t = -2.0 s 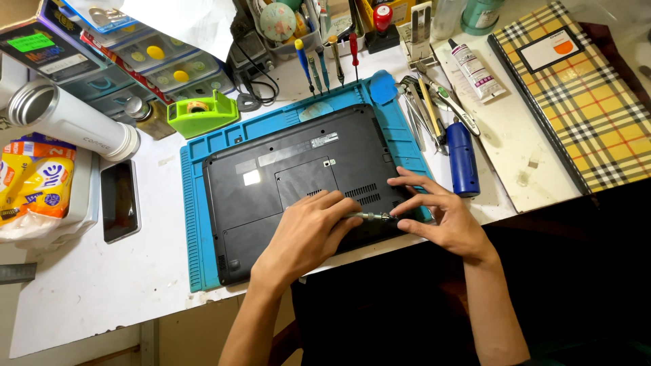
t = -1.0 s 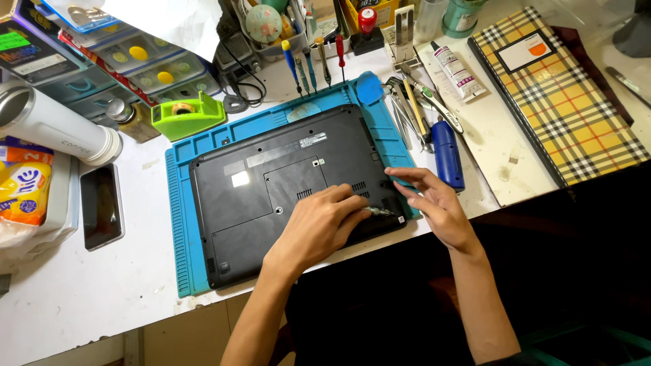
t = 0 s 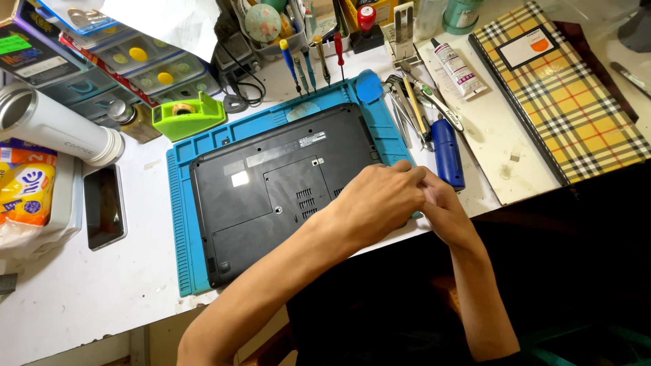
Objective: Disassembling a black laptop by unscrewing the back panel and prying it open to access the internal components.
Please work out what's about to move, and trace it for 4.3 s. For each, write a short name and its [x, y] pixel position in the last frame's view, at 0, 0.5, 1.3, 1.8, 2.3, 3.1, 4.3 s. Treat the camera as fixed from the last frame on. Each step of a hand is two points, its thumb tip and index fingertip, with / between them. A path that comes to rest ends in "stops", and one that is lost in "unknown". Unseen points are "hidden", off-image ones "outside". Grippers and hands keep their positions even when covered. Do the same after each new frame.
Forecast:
left hand: [402, 199]/[405, 207] [403, 205]/[407, 207] [397, 207]/[411, 197] [393, 206]/[397, 208] [408, 203]/[413, 204] [395, 205]/[398, 206] [394, 209]/[397, 211]
right hand: [404, 195]/[399, 180] [402, 196]/[392, 173] stops

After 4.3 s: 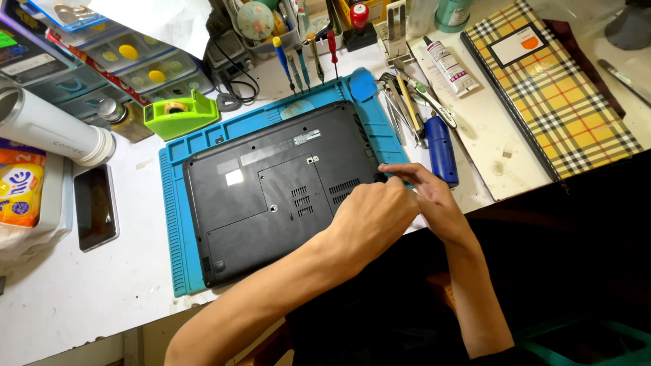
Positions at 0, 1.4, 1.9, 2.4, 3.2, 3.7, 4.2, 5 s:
small grey-green precision screwdriver: hidden [348, 200] [314, 200] [261, 186] [174, 273] [165, 297] [169, 239] [171, 233]
left hand: [389, 205]/[393, 207] [343, 204]/[341, 200] [313, 204]/[309, 199] [261, 187]/[256, 185] [176, 276]/[177, 271] [165, 301]/[163, 299] [180, 240]/[187, 255] [201, 227]/[193, 237]
right hand: [400, 191]/[387, 164] [383, 200]/[380, 192] [360, 214]/[355, 179] [361, 218]/[354, 189] [363, 226]/[351, 192] [358, 230]/[351, 185] [361, 172]/[380, 132] [370, 158]/[385, 129]

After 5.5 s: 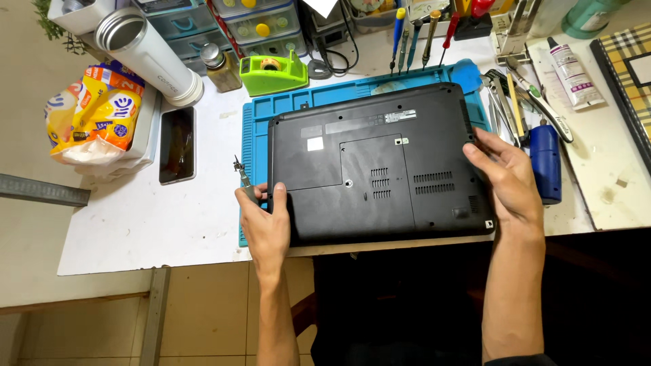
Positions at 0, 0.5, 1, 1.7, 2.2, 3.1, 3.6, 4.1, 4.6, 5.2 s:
black laptop: [376, 166] [376, 163] [370, 160] [370, 161] [369, 160] [369, 162] [367, 163] [364, 164] [364, 162] [369, 170]
small grey-green precision screwdriver: [246, 183] [248, 187] [232, 208] [231, 223] [230, 226] [227, 234] [229, 228] [227, 228] [234, 215] [250, 186]
left hand: [276, 186]/[264, 197] [282, 189]/[267, 192] [275, 197]/[259, 197] [271, 206]/[251, 229] [268, 208]/[248, 233] [266, 214]/[249, 239] [267, 210]/[252, 235] [263, 211]/[251, 241] [268, 200]/[258, 222] [278, 186]/[263, 204]
right hand: [467, 149]/[475, 128] [467, 157]/[474, 125] [476, 169]/[490, 125] [483, 176]/[503, 128] [481, 172]/[498, 123] [489, 178]/[509, 127] [482, 177]/[503, 126] [483, 183]/[509, 128] [474, 171]/[488, 126] [451, 157]/[464, 129]

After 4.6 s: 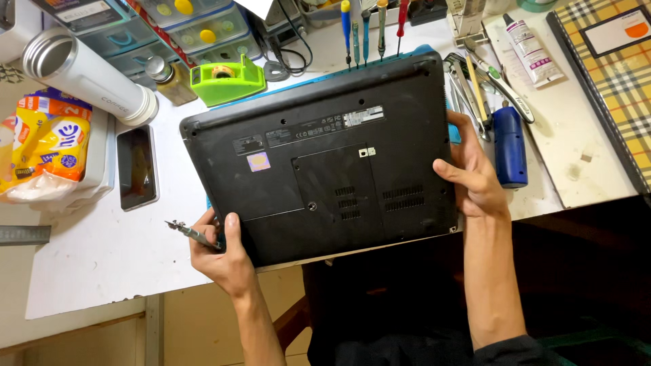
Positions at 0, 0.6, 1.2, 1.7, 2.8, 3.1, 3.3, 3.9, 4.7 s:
black laptop: [325, 164] [334, 171] stops
small grey-green precision screwdriver: [195, 236] [210, 204] [222, 188] [275, 139] hidden hidden hidden hidden hidden
left hand: [230, 216]/[223, 240] [239, 200]/[227, 220] [249, 196]/[230, 205] [268, 128]/[262, 138] [287, 103]/[290, 102] [294, 102]/[297, 102] [295, 106]/[290, 99] [291, 109]/[292, 104] [294, 99]/[300, 104]
right hand: [435, 162]/[445, 114] [414, 148]/[426, 117] [397, 131]/[426, 123] [400, 130]/[427, 136] [400, 137]/[430, 122] [397, 147]/[431, 120] [398, 151]/[432, 121] [382, 208]/[423, 133] [384, 233]/[414, 142]

